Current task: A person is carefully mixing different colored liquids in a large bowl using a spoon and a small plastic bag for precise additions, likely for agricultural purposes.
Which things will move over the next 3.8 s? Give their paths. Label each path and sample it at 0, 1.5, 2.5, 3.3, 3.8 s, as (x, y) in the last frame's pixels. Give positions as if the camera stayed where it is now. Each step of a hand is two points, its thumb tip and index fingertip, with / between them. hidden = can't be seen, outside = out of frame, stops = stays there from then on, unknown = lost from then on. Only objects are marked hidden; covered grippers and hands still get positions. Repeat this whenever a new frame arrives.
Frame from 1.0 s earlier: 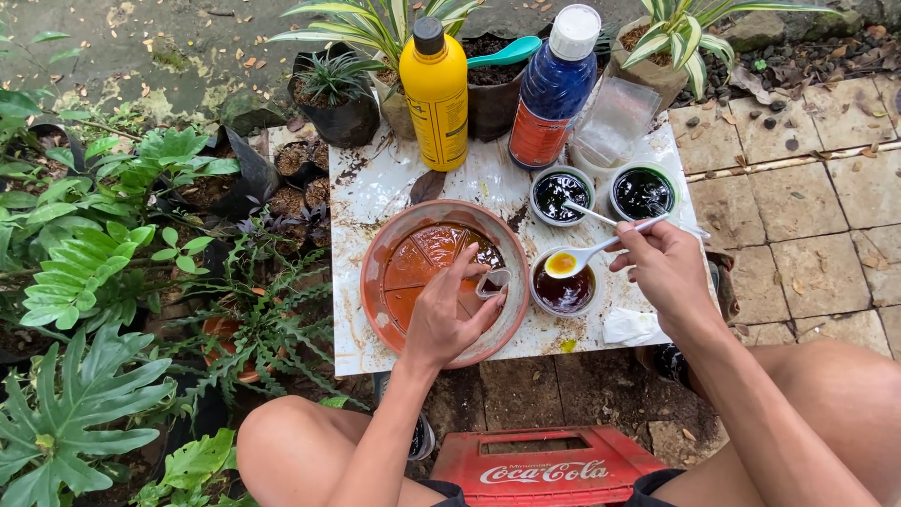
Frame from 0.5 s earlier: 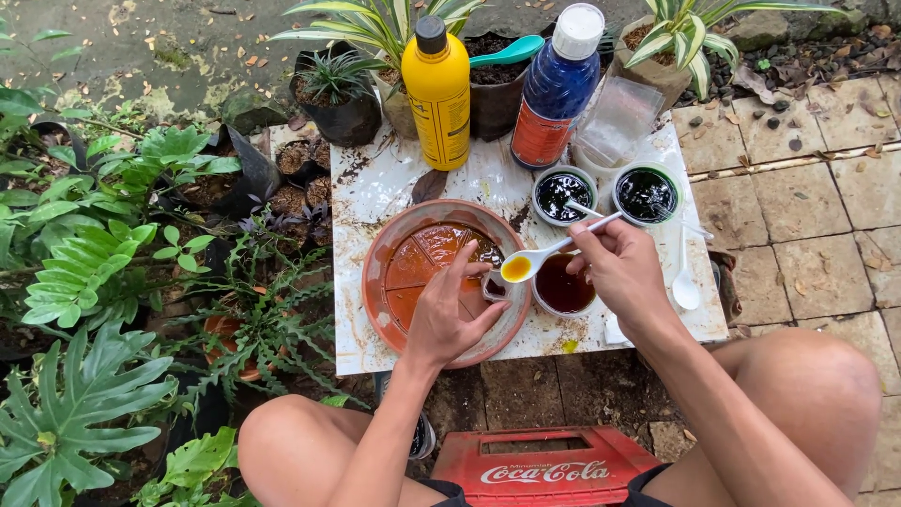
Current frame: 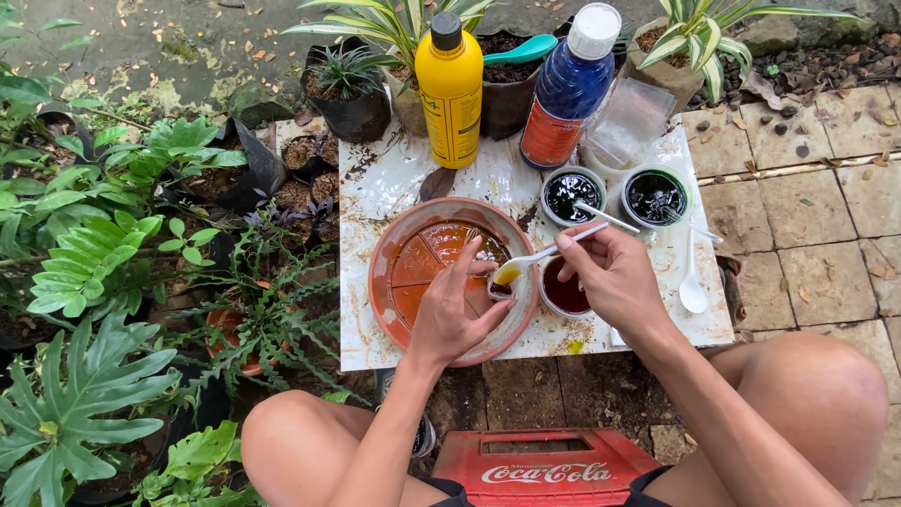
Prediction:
white plastic spoon: (543, 253) (602, 253) (576, 252) (539, 256) (552, 248)
right hand: (561, 242)/(557, 239) (616, 240)/(616, 238) (599, 232)/(597, 237) (559, 247)/(556, 242) (574, 237)/(570, 236)

